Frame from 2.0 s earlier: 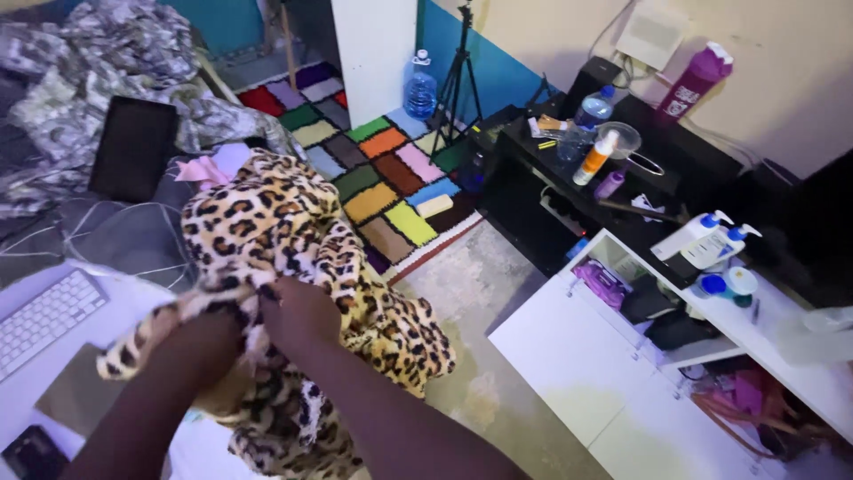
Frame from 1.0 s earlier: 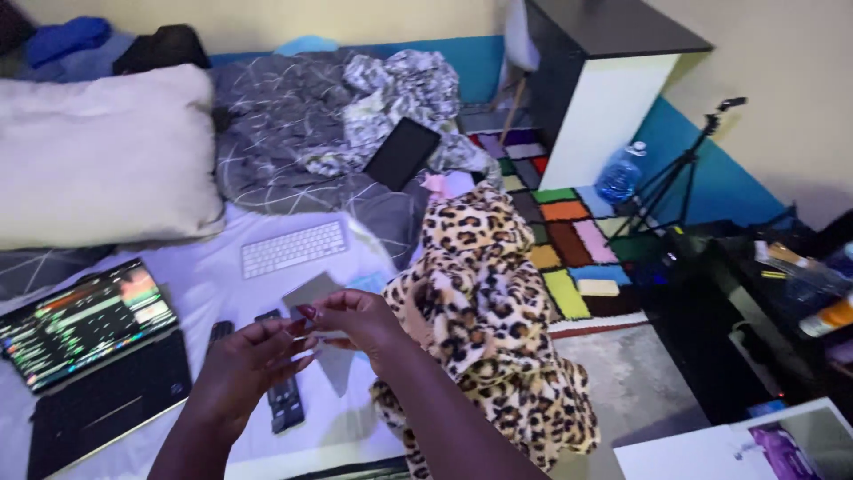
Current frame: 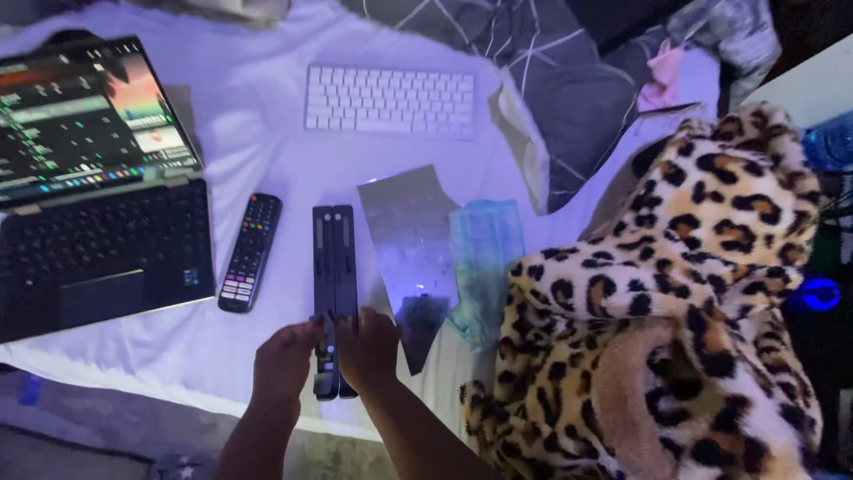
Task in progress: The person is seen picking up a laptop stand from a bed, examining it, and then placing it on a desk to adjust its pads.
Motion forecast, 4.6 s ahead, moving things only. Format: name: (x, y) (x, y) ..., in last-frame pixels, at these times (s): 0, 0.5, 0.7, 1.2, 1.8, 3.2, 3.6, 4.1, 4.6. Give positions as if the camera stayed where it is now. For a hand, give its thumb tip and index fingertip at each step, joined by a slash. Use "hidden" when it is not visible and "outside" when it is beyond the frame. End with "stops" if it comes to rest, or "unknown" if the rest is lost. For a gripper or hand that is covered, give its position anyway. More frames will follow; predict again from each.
black folding laptop stand: (336, 296) (294, 279) (311, 224) outside hidden outside outside outside outside
small grey rubber pad: (324, 328) (283, 300) (290, 270) outside hidden outside outside outside outside
left hand: (314, 332)/(319, 334) (273, 312)/(283, 312) (272, 286)/(289, 283) outside unknown
right hand: (341, 322)/(357, 319) (308, 298)/(303, 310) (322, 294)/(301, 282) outside unknown

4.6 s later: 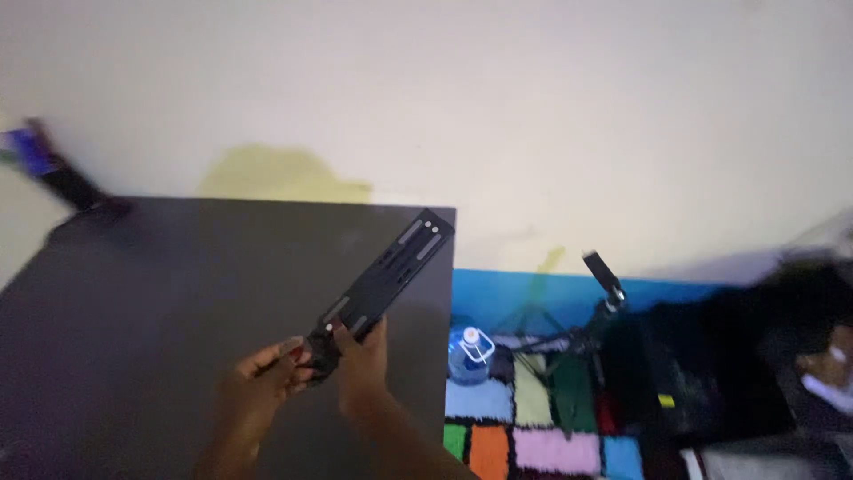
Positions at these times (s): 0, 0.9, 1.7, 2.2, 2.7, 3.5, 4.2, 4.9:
black folding laptop stand: (382, 287) (531, 437) (624, 473) stops
small grey rubber pad: (293, 344) (448, 371) (470, 381) (502, 382) (504, 417) (506, 404) (492, 413) (488, 414)
left hand: (295, 353)/(304, 350) (438, 375)/(445, 378) (447, 386)/(458, 383) (487, 397)/(500, 396) (490, 408)/(503, 411) (478, 394)/(497, 413) (474, 394)/(489, 416) (472, 403)/(486, 416)
right hand: (339, 329)/(364, 306) (487, 394)/(498, 418) (488, 456)/(500, 444) (493, 427)/(500, 411) (502, 440)/(509, 427) (508, 447)/(515, 432) (498, 444)/(511, 427) (493, 445)/(497, 435)

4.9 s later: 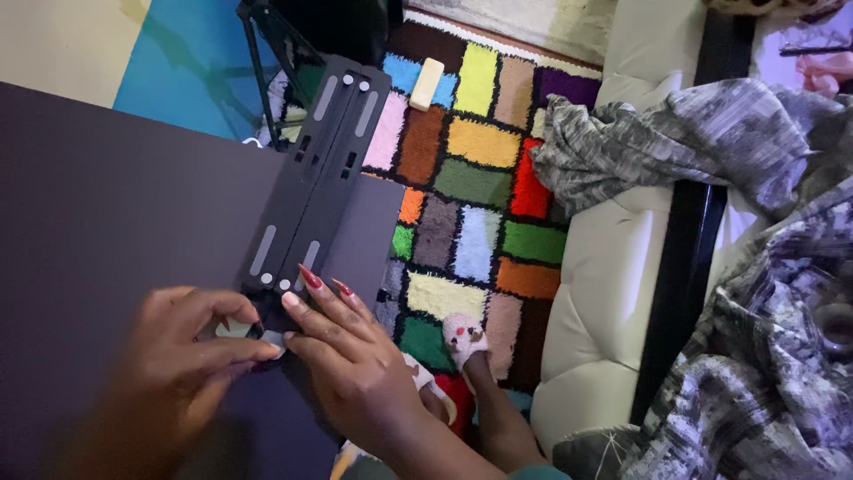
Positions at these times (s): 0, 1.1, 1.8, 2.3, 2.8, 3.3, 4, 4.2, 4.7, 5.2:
small grey rubber pad: (272, 341) (267, 343) (268, 332) (262, 319) (260, 315) (227, 304) (220, 320) (219, 318) (232, 308) (233, 308)
left hand: (246, 367)/(268, 350) (248, 369)/(259, 351) (248, 356)/(255, 342) (236, 339)/(251, 325) (239, 349)/(249, 329) (210, 363)/(230, 322) (260, 364)/(256, 346) (248, 359)/(253, 340) (241, 374)/(258, 346) (246, 372)/(256, 349)
right hand: (310, 353)/(295, 345) (297, 362)/(285, 350) (294, 353)/(284, 345) (286, 341)/(279, 326) (284, 337)/(279, 324) (297, 343)/(281, 328) stops

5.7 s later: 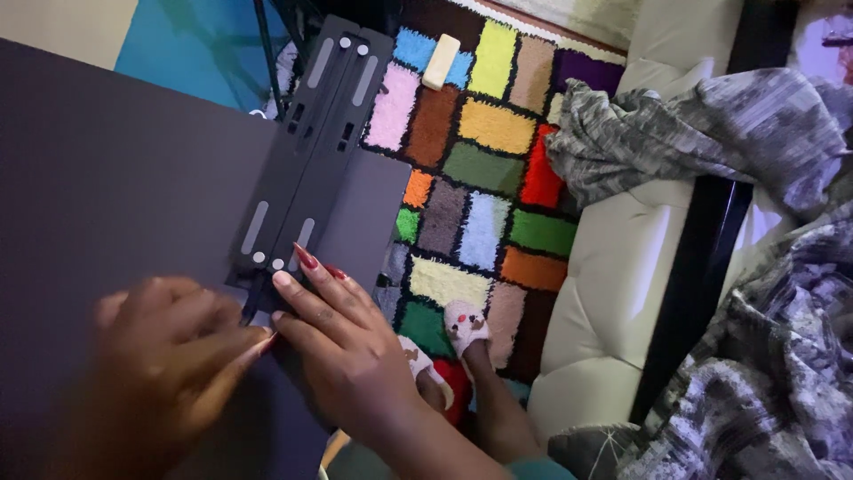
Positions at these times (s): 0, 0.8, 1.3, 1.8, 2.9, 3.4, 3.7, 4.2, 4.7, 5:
black folding laptop stand: (307, 173) (335, 189) (308, 194) (281, 204) (310, 221) (284, 192) stops
small grey rubber pad: (235, 299) (259, 309) (256, 317) (254, 324) (309, 323) (307, 344) (309, 331) (312, 331) (322, 324) (302, 320)
left hand: (249, 358)/(258, 339) (246, 376)/(253, 317) (291, 356)/(292, 332) (276, 383)/(253, 322) (292, 322)/(289, 313) (293, 332)/(297, 333) (291, 321)/(296, 325) (296, 321)/(296, 319) (302, 317)/(305, 314) (285, 309)/(286, 306)
right hand: (296, 339)/(283, 322) (319, 351)/(310, 323) (313, 358)/(306, 327) (316, 379)/(307, 310) (315, 371)/(314, 303) (345, 363)/(335, 334) (315, 389)/(312, 349) (310, 363)/(307, 347) (313, 360)/(315, 336) (289, 354)/(304, 326)

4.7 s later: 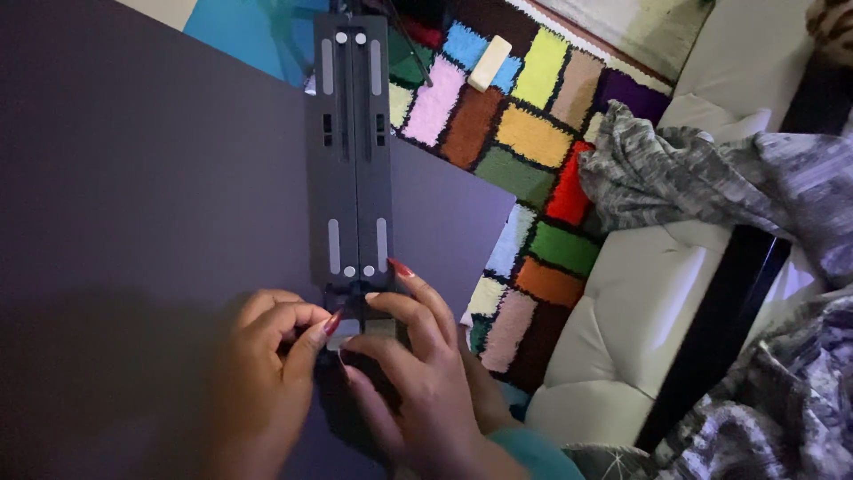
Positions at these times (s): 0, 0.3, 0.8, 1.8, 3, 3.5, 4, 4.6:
small grey rubber pad: (343, 335) (318, 330) (310, 331) (317, 356) (314, 361) (314, 357) (300, 349) (314, 355)
left hand: (321, 326)/(323, 323) (301, 318)/(300, 314) (286, 322)/(289, 309) (310, 384)/(311, 357) (299, 359)/(292, 344) (299, 358)/(291, 342) (284, 352)/(274, 340) (295, 356)/(285, 353)
right hand: (348, 374)/(352, 347) (318, 367)/(336, 336) (310, 367)/(331, 337) (341, 390)/(321, 329) (333, 386)/(326, 327) (345, 367)/(329, 325) (332, 364)/(327, 318) (337, 367)/(329, 322)

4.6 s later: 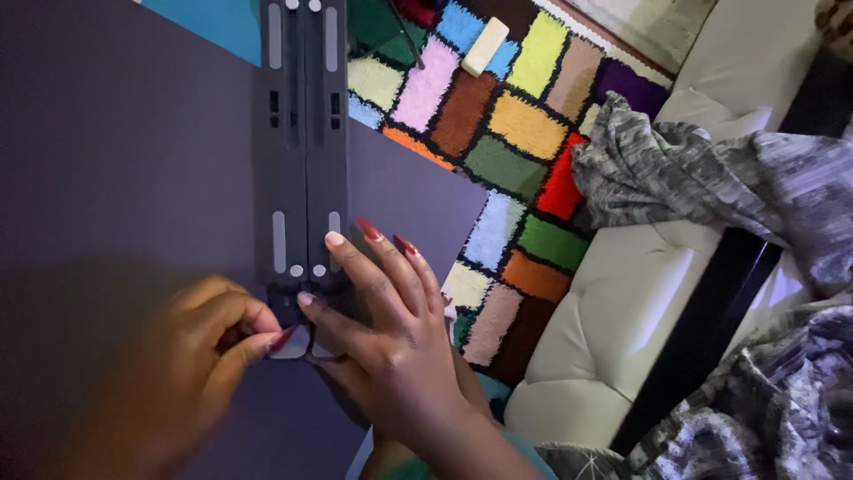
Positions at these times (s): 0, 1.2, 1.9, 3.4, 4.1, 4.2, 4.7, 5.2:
left hand: (271, 345)/(260, 341) (265, 348)/(268, 328) (271, 345)/(272, 334) (264, 342)/(274, 330) (270, 335)/(272, 325) (266, 335)/(271, 326) (291, 378)/(299, 337) (290, 364)/(299, 346)
right hand: (311, 356)/(301, 308) (317, 362)/(303, 311) (316, 359)/(304, 311) (317, 359)/(307, 324) (316, 364)/(315, 340) stops

